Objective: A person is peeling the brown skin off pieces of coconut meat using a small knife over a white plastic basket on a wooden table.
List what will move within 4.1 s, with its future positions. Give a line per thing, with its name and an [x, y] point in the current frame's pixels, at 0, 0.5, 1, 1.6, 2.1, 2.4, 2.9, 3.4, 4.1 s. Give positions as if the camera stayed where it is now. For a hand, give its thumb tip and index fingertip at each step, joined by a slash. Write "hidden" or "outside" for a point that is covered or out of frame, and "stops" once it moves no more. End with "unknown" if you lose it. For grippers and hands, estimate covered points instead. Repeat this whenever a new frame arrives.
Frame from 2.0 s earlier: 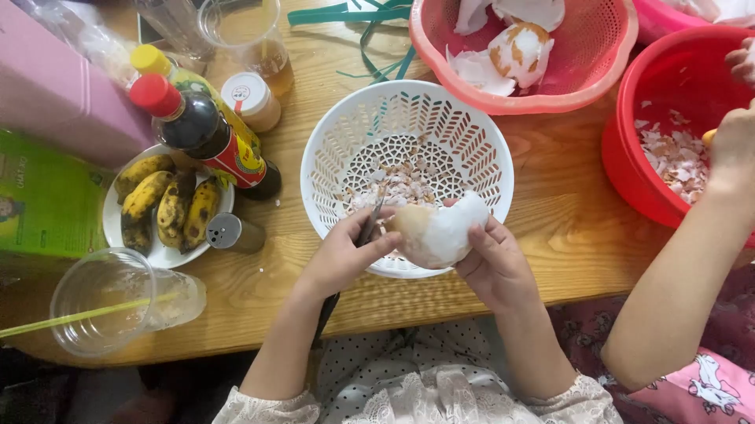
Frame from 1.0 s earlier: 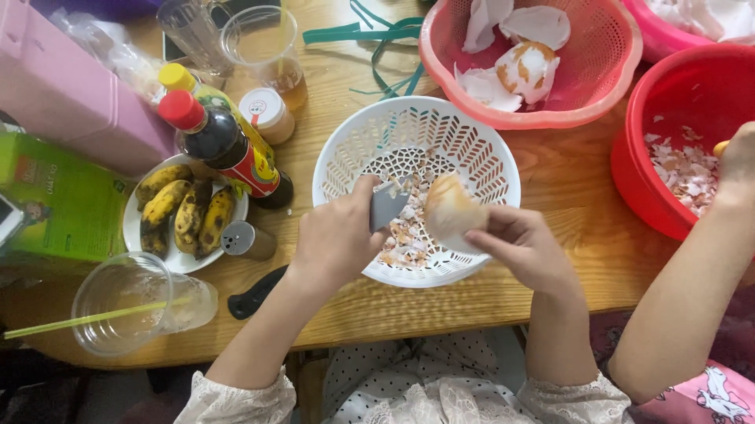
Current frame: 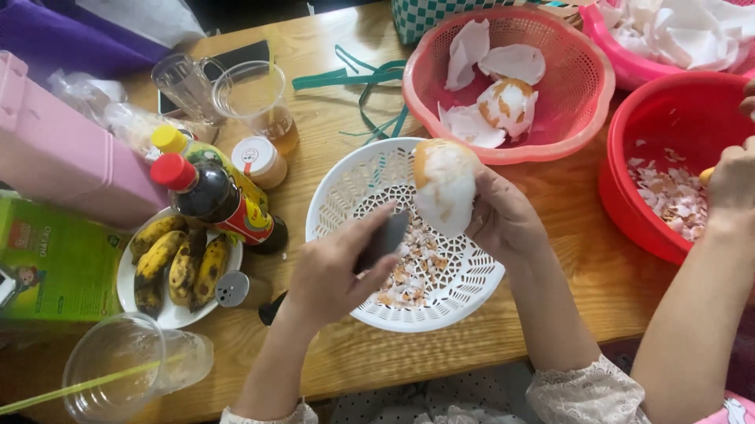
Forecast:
coconut meat piece with brown skin: [446, 186] [444, 201] [454, 202] stops
black-handled knife: [380, 241] [417, 252] [418, 239] [411, 247] [398, 241] [412, 249] [418, 238] [408, 244] [402, 238]
left hand: [397, 262]/[389, 211] [428, 265]/[434, 213] [426, 252]/[437, 214] [420, 261]/[433, 215] [408, 255]/[421, 209] [422, 266]/[430, 210] [426, 253]/[432, 212] [420, 261]/[419, 202] [413, 253]/[419, 201]
right hand: [479, 162]/[452, 158] [457, 212]/[448, 176] [465, 218]/[467, 176] [464, 222]/[464, 180] [460, 224]/[459, 181] [463, 231]/[468, 185] [461, 236]/[464, 204] [460, 241]/[465, 204] [455, 241]/[456, 209]

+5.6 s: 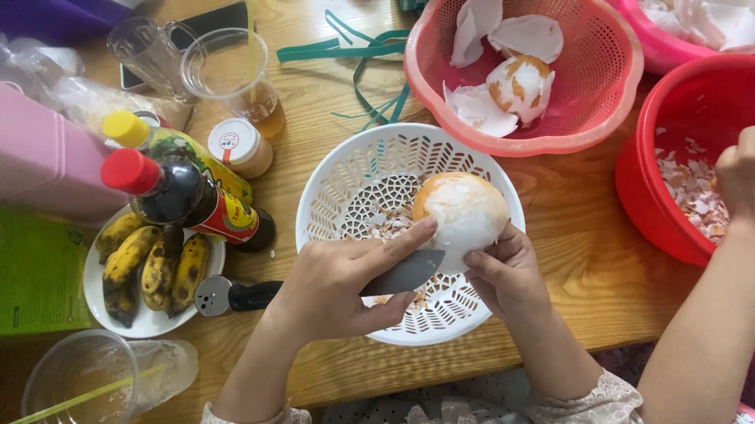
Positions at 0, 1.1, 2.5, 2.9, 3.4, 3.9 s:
black-handled knife: [401, 273] [390, 262] [412, 274] [420, 262] [386, 268] [410, 279]
left hand: [412, 290]/[428, 228] [399, 275]/[419, 226] [417, 288]/[437, 232] [425, 271]/[441, 231] [397, 286]/[411, 227] [418, 287]/[436, 232]
right hand: [468, 259]/[467, 212] [464, 259]/[456, 200] [464, 259]/[467, 217] [464, 254]/[467, 209] [467, 267]/[461, 227] [471, 264]/[465, 219]

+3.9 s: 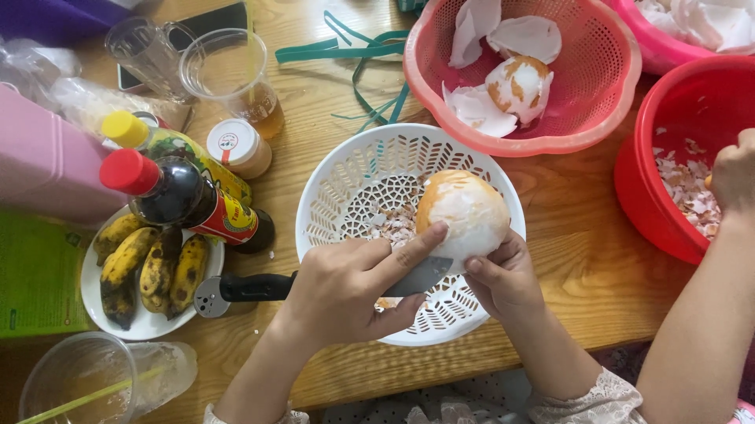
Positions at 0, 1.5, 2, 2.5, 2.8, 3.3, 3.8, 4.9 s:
coconut meat piece with brown skin: [464, 218] [463, 222] [462, 221] [463, 220] [465, 221] [468, 218] [462, 213] [458, 234]
black-handled knife: [412, 278] [405, 280] [395, 278] [399, 275] [386, 271] [402, 280] [394, 268] [402, 283]
left hand: [419, 287]/[438, 231] [412, 294]/[435, 239] [401, 294]/[422, 235] [411, 281]/[431, 236] [401, 282]/[421, 230] [412, 293]/[432, 240] [407, 276]/[425, 228] [420, 300]/[434, 237]
right hand: [472, 263]/[465, 219] [468, 272]/[467, 236] [465, 270]/[463, 233] [463, 273]/[468, 244] [463, 279]/[470, 251] [464, 276]/[470, 243] [459, 264]/[459, 241] [475, 265]/[442, 213]

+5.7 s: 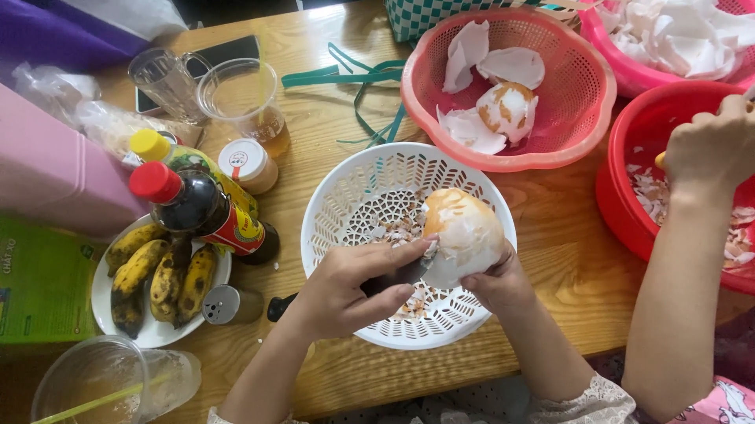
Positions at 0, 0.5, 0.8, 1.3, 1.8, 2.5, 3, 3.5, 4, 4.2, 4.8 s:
coconut meat piece with brown skin: [462, 236] [449, 240] [449, 237] [449, 233] [444, 234] [438, 234] [448, 233] [432, 239] [432, 241] [431, 239] [419, 241]
black-handled knife: [395, 274] [389, 275] [403, 285] [401, 269] [390, 277] [375, 261] [384, 318] [389, 307] [405, 330] [387, 295] [423, 296]
left hand: [410, 286]/[433, 239] [405, 292]/[420, 233] [413, 302]/[435, 239] [410, 275]/[432, 232] [407, 284]/[427, 242] [387, 287]/[384, 203] [395, 343]/[413, 249] [399, 329]/[422, 239] [412, 352]/[454, 276] [398, 314]/[419, 234] [427, 308]/[449, 246]
right hand: [456, 281]/[456, 240] [446, 282]/[441, 257] [444, 282]/[440, 260] [433, 272]/[427, 253] [434, 271]/[428, 253] [431, 268]/[427, 249] [444, 275]/[443, 262] [428, 274]/[428, 261] [438, 277]/[430, 270] [433, 284]/[428, 274] [430, 289]/[438, 293]

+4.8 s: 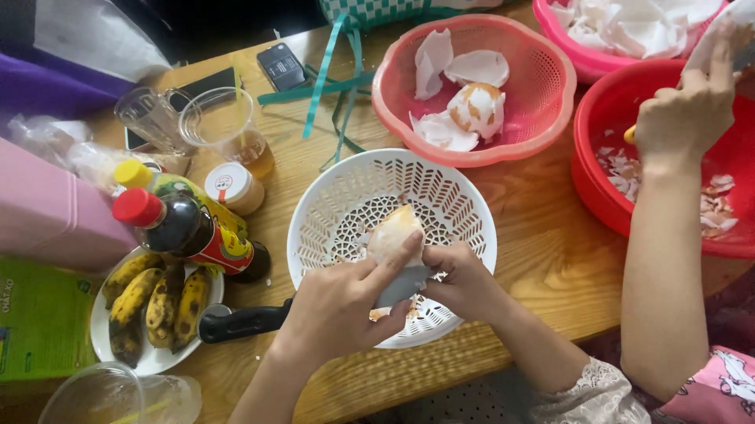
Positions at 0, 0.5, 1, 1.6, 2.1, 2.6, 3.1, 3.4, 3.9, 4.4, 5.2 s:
coconut meat piece with brown skin: [396, 237] [399, 236] [398, 234] [398, 228] [411, 225] [414, 227] [414, 229] [414, 229] [418, 227] [424, 225] [425, 220]
black-handled knife: [399, 286] [398, 267] [387, 283] [390, 274] [388, 279] [397, 276] [387, 284] [384, 278] [394, 286] [394, 279] [388, 277]
left hand: [406, 299]/[417, 235] [407, 274]/[422, 233] [400, 293]/[414, 234] [402, 277]/[417, 238] [403, 297]/[408, 232] [407, 287]/[421, 237] [403, 299]/[411, 238] [398, 282]/[415, 236] [405, 294]/[412, 237] [410, 278]/[418, 238] [406, 293]/[404, 226]
right hand: [412, 283]/[420, 286] [409, 275]/[429, 284] [409, 283]/[416, 282] [404, 266]/[423, 278] [423, 271]/[420, 273] [419, 265]/[412, 269] [420, 273]/[424, 281] [422, 271]/[425, 280] [423, 275]/[415, 274] [423, 269]/[423, 273] [425, 263]/[421, 246]

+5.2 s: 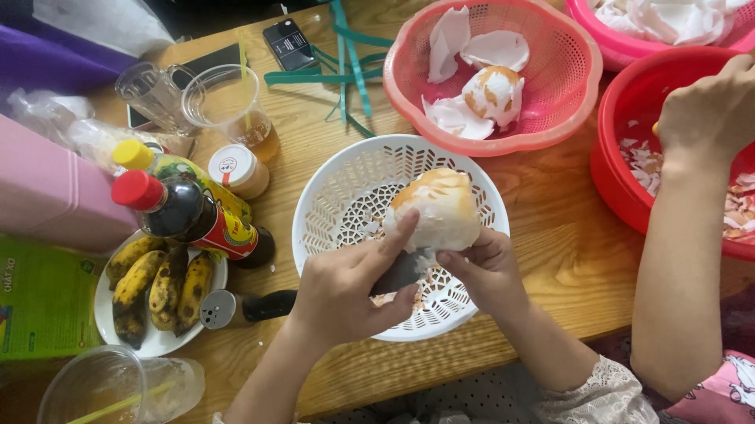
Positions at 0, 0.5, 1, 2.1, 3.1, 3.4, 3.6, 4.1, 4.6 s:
coconut meat piece with brown skin: [435, 211] [430, 216] [432, 215] [437, 216] [428, 212] [429, 215] [426, 212] [438, 217] [460, 197]
black-handled knife: [396, 272] [409, 274] [377, 267] [403, 262] [399, 263] [369, 249] [391, 267] [408, 265] [368, 243]
left hand: [414, 289]/[415, 219] [416, 278]/[429, 229] [397, 268]/[405, 216] [418, 262]/[420, 219] [410, 270]/[426, 224] [384, 263]/[388, 202] [405, 286]/[404, 213] [416, 278]/[428, 222] [383, 255]/[403, 207]
right hand: [434, 256]/[431, 238] [440, 266]/[429, 240] [435, 262]/[430, 235] [432, 261]/[431, 237] [426, 256]/[421, 238] [436, 245]/[430, 224] [435, 246]/[432, 224] [433, 257]/[433, 231] [447, 224]/[454, 200]

